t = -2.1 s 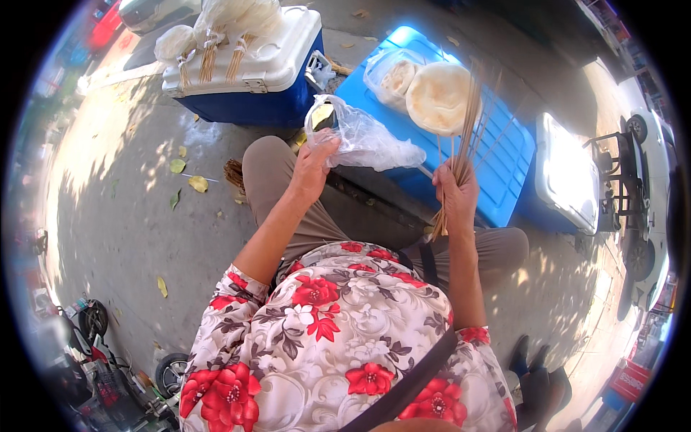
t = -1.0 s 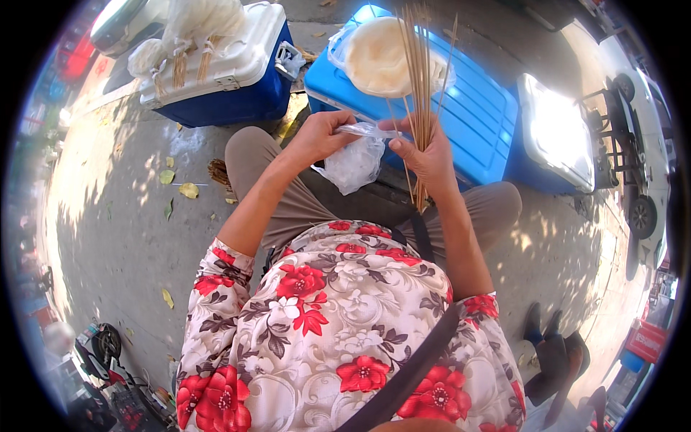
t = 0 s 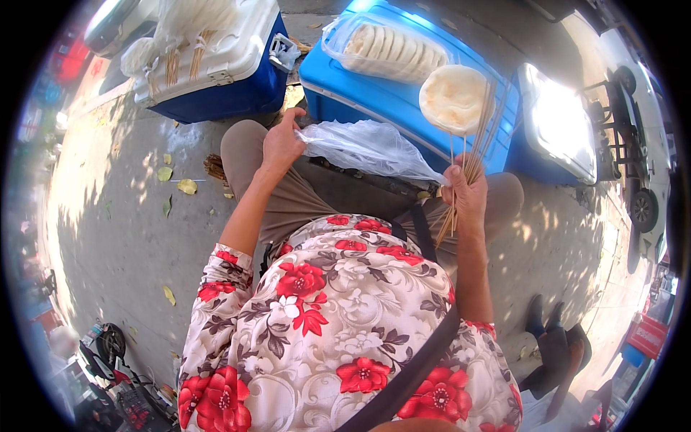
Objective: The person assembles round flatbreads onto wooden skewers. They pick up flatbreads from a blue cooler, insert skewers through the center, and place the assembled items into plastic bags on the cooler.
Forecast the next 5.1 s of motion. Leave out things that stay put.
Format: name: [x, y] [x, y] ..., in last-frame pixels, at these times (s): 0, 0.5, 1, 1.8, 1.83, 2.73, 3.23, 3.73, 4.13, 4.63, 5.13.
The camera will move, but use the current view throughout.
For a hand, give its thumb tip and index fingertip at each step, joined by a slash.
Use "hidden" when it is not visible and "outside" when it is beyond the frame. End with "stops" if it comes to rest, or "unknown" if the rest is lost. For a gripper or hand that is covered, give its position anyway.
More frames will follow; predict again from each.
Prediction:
thin clear plastic bag: [369, 149] [373, 141] [363, 140] [390, 147] [393, 147] [407, 108] [440, 109] [448, 100] [449, 102] [440, 96] [444, 94]
bundle of wooden skewers: [470, 164] [475, 168] [471, 176] [542, 190] [542, 192] [483, 207] [470, 175] [464, 164] [500, 199] [433, 155] [453, 162]
round flatbread: [456, 100] [463, 104] [464, 106] [530, 82] [531, 82] [457, 173] [459, 146] [451, 125] [449, 125] [449, 125] [452, 115]
left hand: [307, 133]/[303, 118] [315, 137]/[317, 111] [292, 111]/[293, 107] [274, 115]/[279, 104] [275, 118]/[280, 106] [396, 84]/[398, 75] [454, 85]/[456, 81] [462, 79]/[460, 76] [465, 73]/[466, 68] [450, 63]/[454, 62] [456, 65]/[457, 60]
right hand: [454, 165]/[456, 158] [457, 171]/[462, 152] [447, 191]/[456, 159] [529, 197]/[526, 168] [528, 198]/[525, 169] [476, 240]/[479, 221] [461, 194]/[460, 182] [454, 174]/[449, 175] [474, 199]/[463, 202] [418, 171]/[418, 163] [438, 172]/[432, 163]

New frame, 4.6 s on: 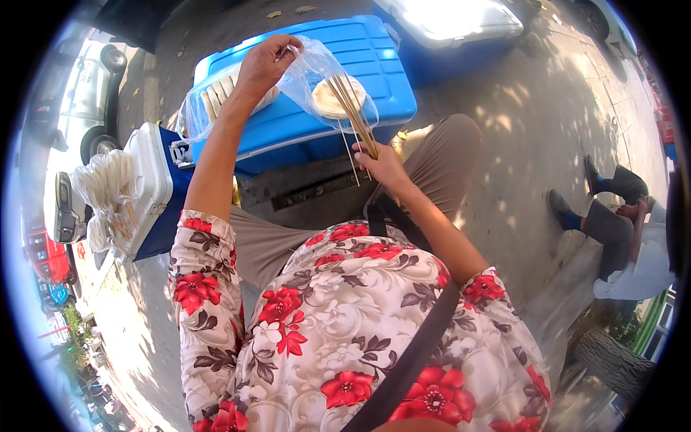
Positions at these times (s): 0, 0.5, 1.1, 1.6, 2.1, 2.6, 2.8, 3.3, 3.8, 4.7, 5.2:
thin clear plastic bag: [322, 80] [324, 74] [325, 61] [319, 54] [319, 50] [313, 59] stops
bundle of wooden skewers: [361, 130] [377, 122] [359, 98] [369, 109] [364, 102] [389, 121] [393, 137] [384, 140] [323, 147] [318, 147] [308, 141]
round flatbread: [338, 97] [335, 88] [319, 74] [321, 73] [316, 68] [309, 77] stops
round flatbread: hidden hidden hidden hidden hidden [208, 113] [211, 107] [207, 108] [216, 123] [240, 131] [255, 132]
left hand: [297, 51]/[300, 46] [303, 47]/[303, 41] [309, 42]/[304, 36] [326, 114]/[314, 119] [316, 107]/[318, 113] [263, 108]/[258, 104] [211, 103]/[204, 99] [210, 116]/[203, 112] [195, 137]/[194, 126] [226, 138]/[221, 123] [242, 139]/[237, 123]
right hand: [358, 153]/[356, 146] [370, 141]/[361, 138] [353, 116]/[348, 116] [356, 118]/[350, 122] [350, 116]/[342, 118] [383, 125]/[375, 130] [392, 151]/[382, 159] [382, 142]/[364, 141] [331, 182]/[324, 170] [330, 180]/[320, 166] [314, 172]/[305, 160]

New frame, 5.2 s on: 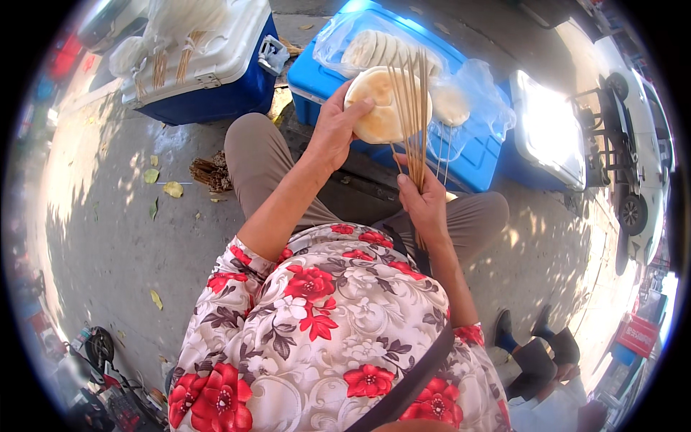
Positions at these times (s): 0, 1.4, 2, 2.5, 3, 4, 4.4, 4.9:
bundle of wooden skewers: [416, 149] [442, 188] [435, 173] [431, 151] [463, 226] [473, 195] [463, 182] [480, 190]
round flatbread: [388, 105] [361, 94] [387, 113] [400, 128] [452, 160] [484, 128] [461, 129] [448, 103]
left hand: [373, 100]/[372, 81] [347, 73]/[347, 68] [377, 94]/[376, 85] [390, 107]/[390, 99] [430, 139]/[430, 129] [448, 95]/[467, 73] [450, 73]/[450, 71] [364, 45]/[358, 29]
right hand: [401, 176]/[397, 159] [424, 217]/[426, 204] [416, 193]/[415, 178] [421, 181]/[415, 176] [445, 245]/[438, 237] [457, 206]/[455, 197] [446, 191]/[438, 185] [469, 194]/[459, 187]

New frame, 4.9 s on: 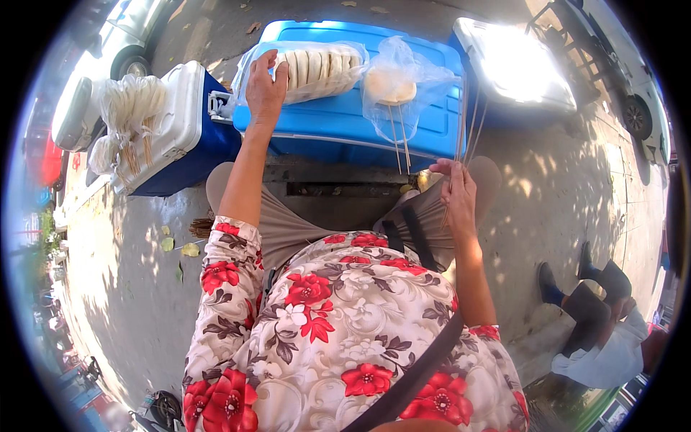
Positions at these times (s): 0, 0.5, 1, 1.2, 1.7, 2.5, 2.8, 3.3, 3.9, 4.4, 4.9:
bundle of wooden skewers: [462, 157] [437, 169] [404, 162] [401, 167] [404, 163] [398, 159] [391, 154] [380, 145] [407, 174] [403, 162] [398, 150]
round flatbread: [281, 75] [289, 76] [286, 73] [278, 72] [278, 79] [310, 93] [324, 103] [330, 106] [297, 95] [326, 107] [347, 117]
left hand: [294, 66]/[284, 53] [290, 79]/[284, 69] [296, 81]/[284, 62] [284, 77]/[271, 65] [246, 83]/[256, 75] [289, 91]/[286, 80] [306, 99]/[304, 87] [311, 101]/[306, 88] [283, 92]/[276, 82] [315, 101]/[306, 87] [339, 112]/[329, 93]
right hand: [451, 165]/[440, 162] [424, 186]/[412, 177] [405, 189]/[392, 170] [397, 192]/[387, 174] [396, 200]/[394, 186] [394, 195]/[389, 178] [386, 186]/[380, 170] [380, 177]/[372, 159] [408, 213]/[399, 189] [402, 199]/[395, 175] [393, 185]/[386, 163]

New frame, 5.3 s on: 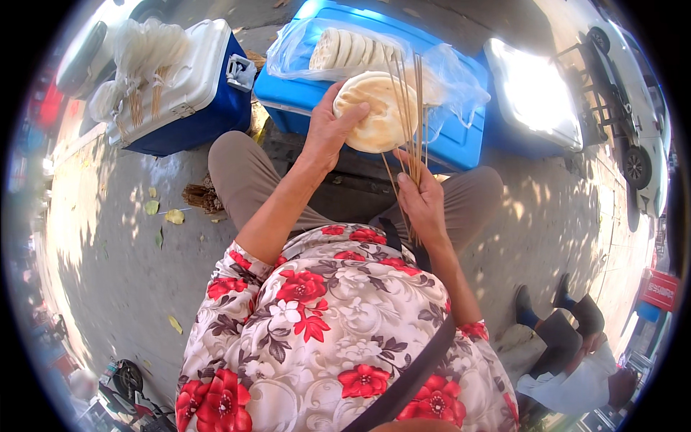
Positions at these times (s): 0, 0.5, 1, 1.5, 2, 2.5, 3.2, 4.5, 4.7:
bundle of wooden skewers: [413, 149] [406, 184] [471, 188] [450, 144] [454, 183] [423, 165] [417, 171] [409, 159] [422, 181]
round flatbread: [376, 111] [395, 127] [437, 140] [423, 90] stops
round flatbread: hidden [322, 50] [322, 50] [322, 50] [314, 48] [322, 59] [334, 70] [353, 98] [331, 85]
left hand: [368, 104]/[361, 83] [381, 117]/[374, 102] [406, 112]/[410, 89] [362, 73]/[361, 52] [318, 56]/[310, 46] [295, 53]/[299, 45] [312, 62]/[312, 51] [339, 83]/[339, 73] [319, 72]/[316, 65]
right hand: [401, 176]/[396, 156] [417, 216]/[411, 204] [448, 211]/[439, 202] [443, 155]/[437, 150] [451, 184]/[443, 176] [416, 198]/[411, 175] [408, 206]/[403, 184] [400, 181]/[390, 171] [415, 213]/[407, 196]

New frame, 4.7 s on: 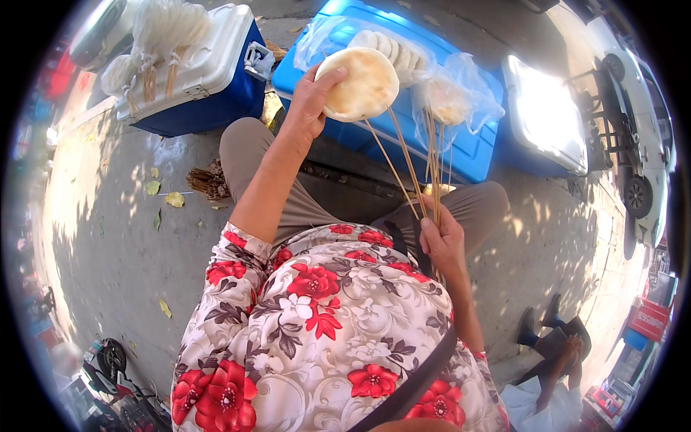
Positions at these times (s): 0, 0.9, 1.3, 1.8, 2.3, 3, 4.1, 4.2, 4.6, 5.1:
bundle of wooden skewers: [434, 189] [429, 173] [432, 170] [428, 158] [456, 167] hidden [449, 188] [433, 195] [487, 235] [457, 152]
round flatbread: [357, 84] [375, 100] [377, 102] [392, 118] [426, 132] [443, 124] [428, 154] [417, 153] [462, 175] [439, 97]
left hand: [346, 69]/[342, 62] [365, 86]/[362, 74] [366, 87]/[365, 75] [384, 104]/[384, 91] [403, 123]/[371, 24] [479, 303]/[523, 237] [417, 143]/[417, 133] [406, 144]/[405, 137] [433, 124]/[443, 103] [410, 77]/[419, 59]
right hand: [425, 220]/[418, 202] [416, 202]/[415, 185] [418, 202]/[412, 182] [411, 188]/[407, 168] [437, 188]/[432, 176] [453, 204]/[453, 191] [439, 213]/[433, 203] [435, 223]/[431, 213] [464, 247]/[457, 234] [443, 154]/[434, 147]

